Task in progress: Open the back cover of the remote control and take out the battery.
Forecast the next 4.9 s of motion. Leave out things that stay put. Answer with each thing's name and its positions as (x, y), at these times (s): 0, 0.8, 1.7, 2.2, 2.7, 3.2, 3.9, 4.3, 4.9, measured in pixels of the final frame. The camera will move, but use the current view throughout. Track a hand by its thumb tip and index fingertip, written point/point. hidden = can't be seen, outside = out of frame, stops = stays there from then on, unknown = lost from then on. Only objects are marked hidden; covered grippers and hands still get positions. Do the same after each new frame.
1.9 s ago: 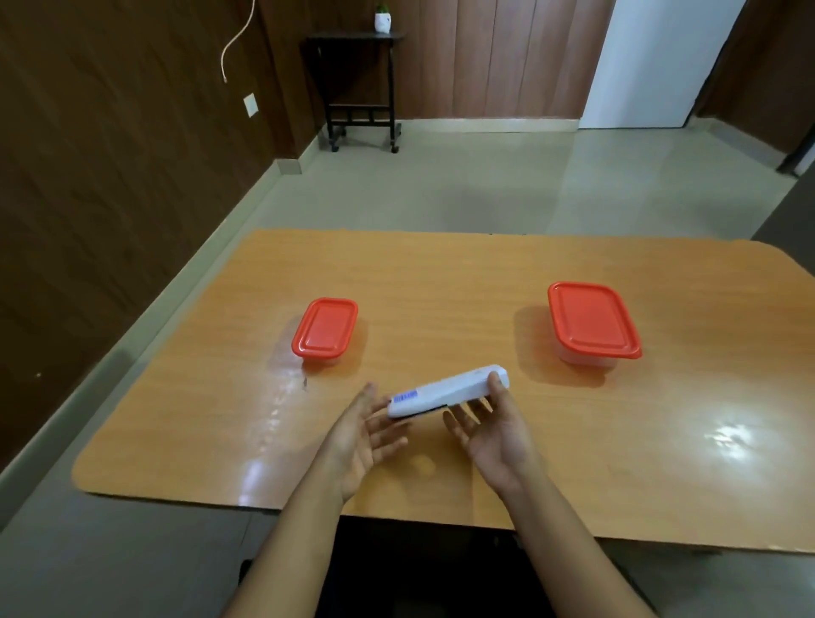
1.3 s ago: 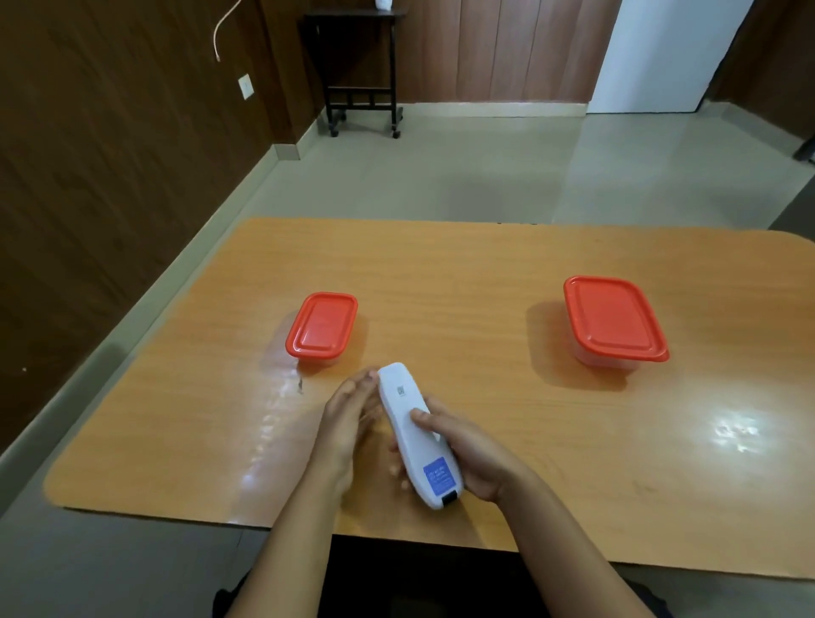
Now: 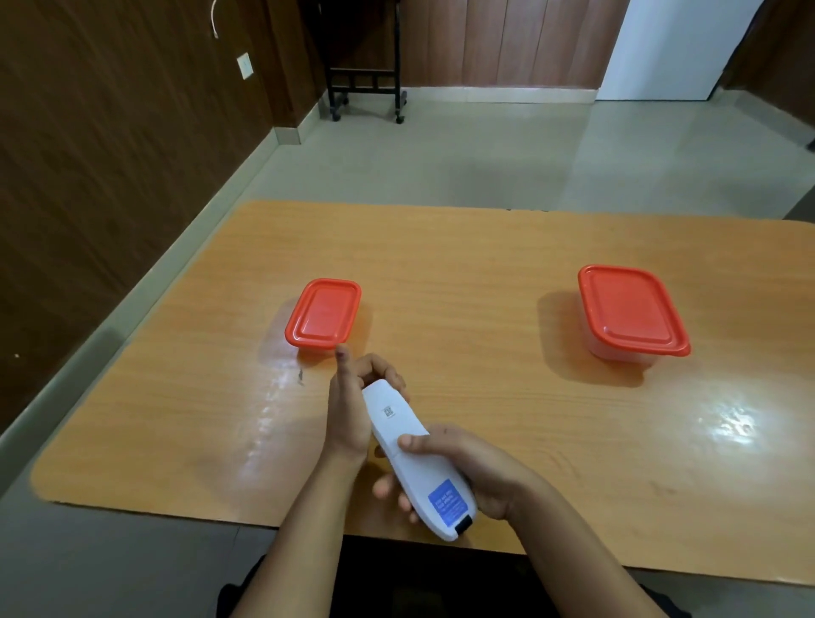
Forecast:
white remote control: (418, 459) (439, 406) (403, 365) (395, 364) (405, 375) (416, 370) (397, 373) (404, 374) (397, 375)
white battery cover: (388, 413) (430, 361) (431, 388) (530, 356) stops
blue battery: hidden hidden hidden (414, 391) (423, 403) (434, 411) (486, 355) (515, 384) (520, 380)
blue battery: hidden hidden hidden (423, 385) (431, 398) (428, 396) (424, 393) (429, 395) (404, 408)
left hand: (345, 339)/(396, 385) (404, 355)/(431, 370) (390, 358)/(382, 348) (383, 350)/(385, 337) (395, 356)/(400, 347) (414, 365)/(422, 352) (386, 357)/(392, 346) (391, 358)/(397, 345) (386, 351)/(402, 344)
right hand: (390, 439)/(379, 457) (440, 379)/(424, 389) (415, 407)/(438, 384) (520, 358)/(543, 370) (469, 355)/(480, 346) (415, 402)/(425, 393) (481, 359)/(497, 369) (502, 377)/(509, 369) (418, 424)/(406, 382)

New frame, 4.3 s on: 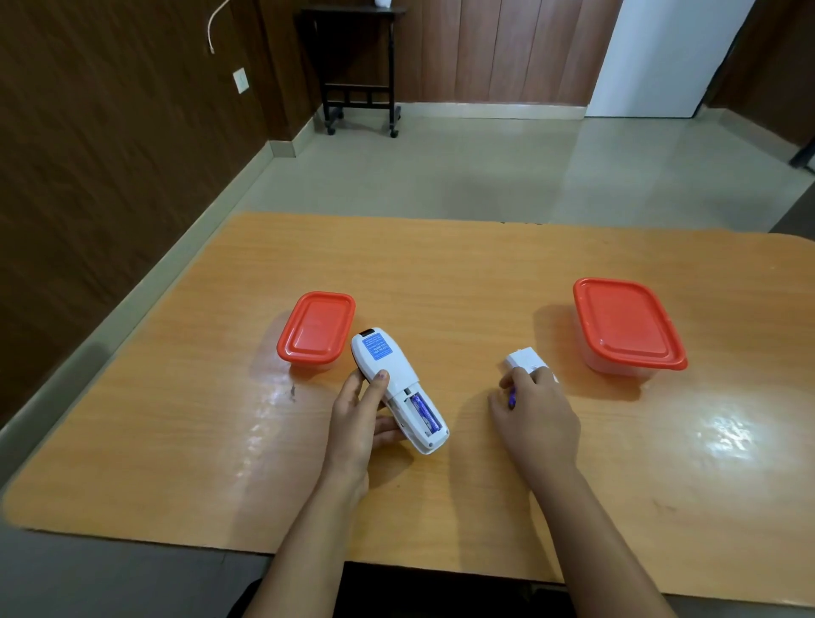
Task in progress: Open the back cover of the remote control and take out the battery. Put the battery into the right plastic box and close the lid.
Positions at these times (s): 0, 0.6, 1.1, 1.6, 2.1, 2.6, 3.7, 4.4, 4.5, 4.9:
white remote control: (400, 390) (392, 390) (399, 396) (401, 404) (392, 392) (410, 387) (449, 376) stops
blue battery: (425, 412) (399, 425) (402, 431) (398, 440) (406, 425) (460, 391) hidden (510, 405) stops
large red lid: (628, 324) (628, 324) (628, 324) (628, 324) (628, 324) (628, 324) (628, 324) (628, 329) (625, 354) (634, 442)
large clear plastic box: (620, 364) (620, 364) (620, 364) (620, 364) (620, 364) (620, 364) (620, 364) (626, 371) (625, 389) (642, 479)
left hand: (386, 373)/(392, 360) (381, 366)/(397, 359) (390, 367)/(403, 359) (398, 374)/(412, 370) (378, 366)/(403, 367) (402, 373)/(408, 355) (393, 365)/(401, 351) (453, 419)/(469, 397) (484, 445)/(486, 406) (624, 536)/(567, 406)
right hand: (499, 392)/(506, 383) (414, 442)/(401, 397) (401, 448)/(409, 429) (394, 455)/(409, 434) (413, 441)/(406, 417) (463, 399)/(461, 396) (452, 407)/(469, 385) (667, 361)/(654, 367) (695, 368)/(674, 376) (678, 401)/(670, 410)

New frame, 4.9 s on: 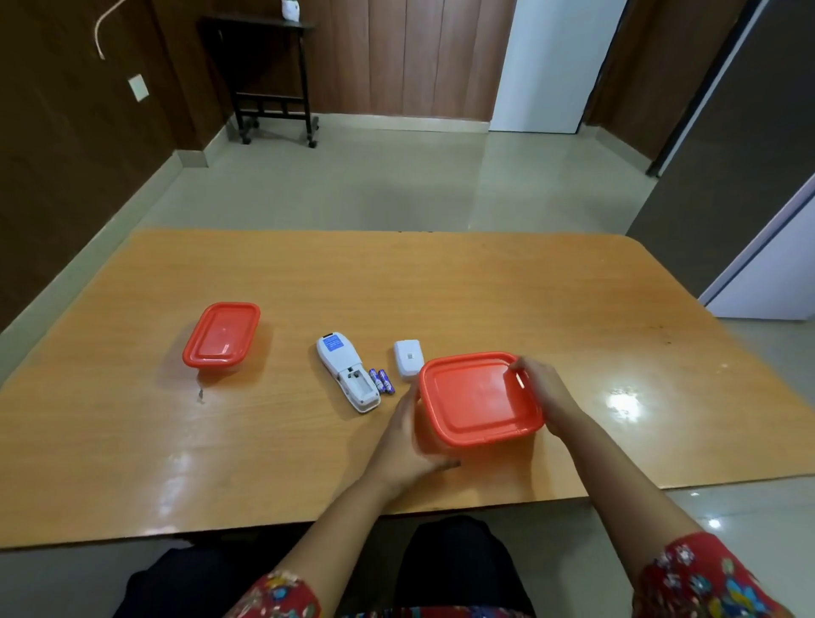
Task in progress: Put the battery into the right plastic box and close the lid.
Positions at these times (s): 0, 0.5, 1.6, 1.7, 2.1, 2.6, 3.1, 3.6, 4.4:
blue battery: (386, 381) (386, 381) (386, 381) (386, 381) (386, 381) (416, 388) (446, 395) (475, 402) (497, 416)
large red lid: (480, 399) (473, 410) (553, 365) (542, 362) (541, 365) (541, 365) (541, 365) (541, 365) (532, 355)
large clear plastic box: (478, 423) (477, 432) (490, 411) stops
left hand: (469, 467)/(431, 378) (483, 464)/(438, 384) (481, 471)/(413, 373) (469, 479)/(410, 380) (351, 415)/(347, 390) (337, 411)/(335, 389) (339, 413)/(339, 390) (378, 425)/(384, 403) (421, 417)/(417, 399)
right hand: (514, 365)/(508, 373) (504, 362)/(510, 370) (582, 391)/(578, 388) (578, 393)/(578, 394) (446, 378)/(441, 356) (376, 394)/(366, 365) (384, 390)/(384, 381) (487, 404)/(475, 400) (512, 355)/(546, 343)

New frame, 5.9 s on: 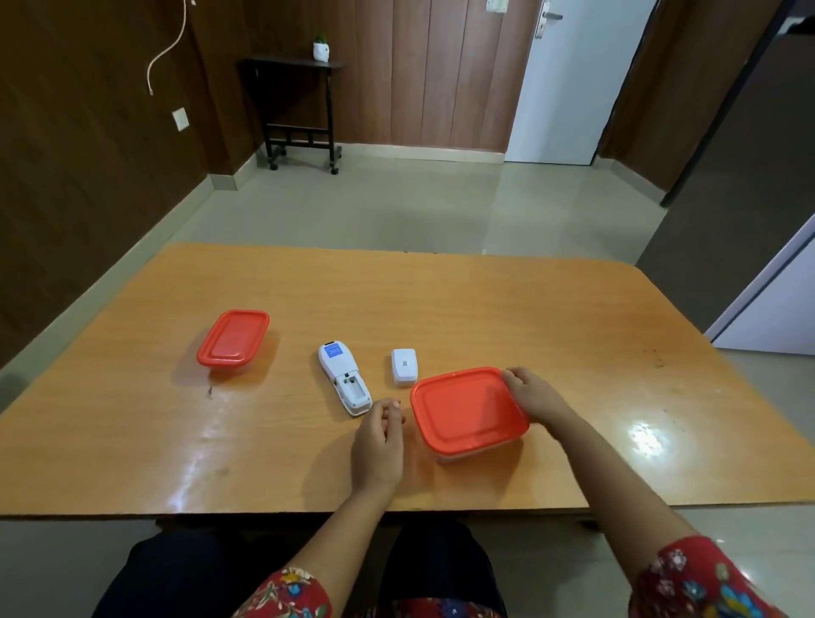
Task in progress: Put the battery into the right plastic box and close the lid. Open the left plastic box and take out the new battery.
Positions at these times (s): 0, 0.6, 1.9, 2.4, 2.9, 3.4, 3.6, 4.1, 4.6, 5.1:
large red lid: (467, 410) (456, 416) (563, 313) (601, 269) (596, 263) stops
large clear plastic box: (470, 443) (459, 446) (564, 327) (597, 285) stops
small red lid: (233, 338) (233, 338) (233, 338) (233, 338) (233, 338) (233, 338) (233, 338) (236, 339) (267, 325) (257, 325)
small clear plastic box: (232, 367) (232, 367) (232, 367) (232, 367) (232, 367) (232, 367) (232, 367) (232, 364) (265, 347) (253, 345)
left hand: (395, 402)/(403, 405) (403, 382)/(401, 406) (535, 319)/(533, 310) (570, 275)/(572, 270) (557, 279)/(564, 276) (425, 379)/(445, 378) (341, 418)/(361, 413) (249, 362)/(188, 337) (234, 384)/(221, 361) (201, 410)/(190, 385)
right hand: (502, 373)/(502, 374) (499, 376)/(491, 399) (596, 328)/(593, 327) (626, 275)/(626, 277) (605, 300)/(611, 299) (509, 382)/(494, 376) (406, 396)/(395, 393) (297, 431)/(293, 405) (296, 422)/(289, 404) (259, 360)/(278, 305)

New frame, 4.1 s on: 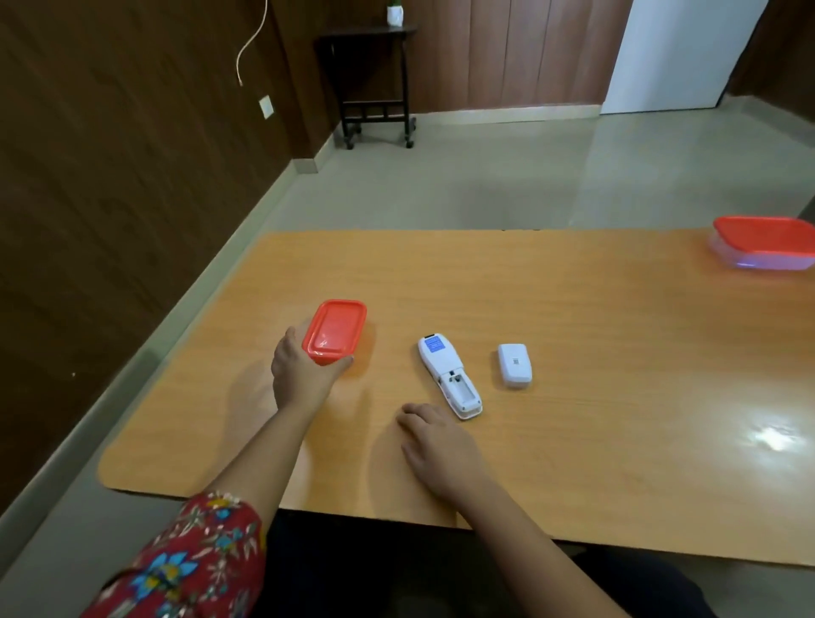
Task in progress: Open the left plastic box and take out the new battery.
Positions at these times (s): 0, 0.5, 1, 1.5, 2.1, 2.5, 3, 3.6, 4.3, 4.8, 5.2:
white remote control: (450, 375) (450, 375) (450, 375) (450, 375) (450, 375) (450, 375) (450, 375) (450, 375) (450, 375) (445, 371) (427, 376)
small red lid: (335, 330) (367, 318) (356, 317) (353, 395) (359, 387) (353, 376) (397, 329) (362, 346) stops
small clear plastic box: (334, 358) (365, 341) (353, 338) (354, 424) (349, 420) (338, 407) stops
red battery: hidden hidden hidden hidden hidden hidden (304, 437) (304, 437) (353, 386) (385, 388) (411, 390)
left hand: (352, 358)/(293, 330) (337, 380)/(323, 354) (310, 406)/(298, 380) (333, 458)/(309, 385) (344, 435)/(319, 384) (345, 432)/(325, 390) (329, 451)/(300, 397) (335, 456)/(307, 397) (329, 443)/(285, 369) (386, 401)/(392, 381) (410, 385)/(425, 365)
right hand: (404, 435)/(397, 405) (403, 424)/(393, 403) (359, 353)/(374, 295) (385, 416)/(349, 362) (342, 434)/(357, 417) (329, 391)/(337, 387) (431, 313)/(430, 311) (349, 392)/(345, 380) (366, 386)/(356, 385) (444, 400)/(470, 386) (421, 404)/(445, 402)

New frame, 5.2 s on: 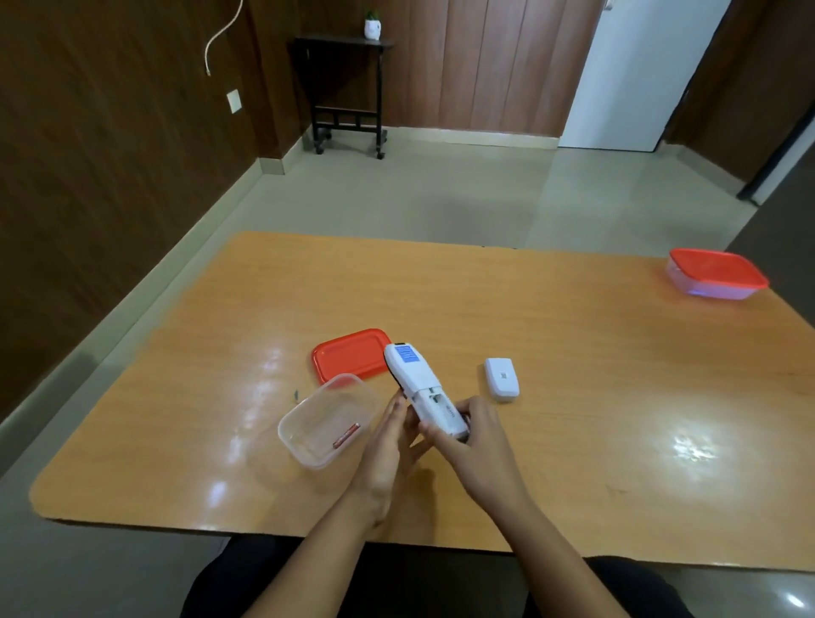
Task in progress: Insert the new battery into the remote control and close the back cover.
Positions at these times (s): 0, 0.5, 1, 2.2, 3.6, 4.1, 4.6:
white remote control: (425, 390) (407, 383) (401, 381) (405, 383) (265, 353) (348, 361) (394, 368)
red battery: (418, 405) (454, 408) (435, 413) (409, 414) (290, 382) (357, 390) (399, 397)
red battery: (345, 435) (345, 435) (345, 435) (345, 435) (353, 417) (443, 389) (444, 385)
left hand: (408, 398)/(422, 379) (402, 390)/(413, 365) (398, 391)/(407, 364) (401, 393)/(410, 366) (281, 366)/(283, 339) (350, 369)/(359, 343) (390, 375)/(402, 349)
right hand: (422, 419)/(444, 417) (452, 399)/(450, 386) (431, 420)/(423, 405) (430, 411)/(410, 389) (333, 425)/(346, 402) (438, 390)/(429, 383) (451, 385)/(444, 376)

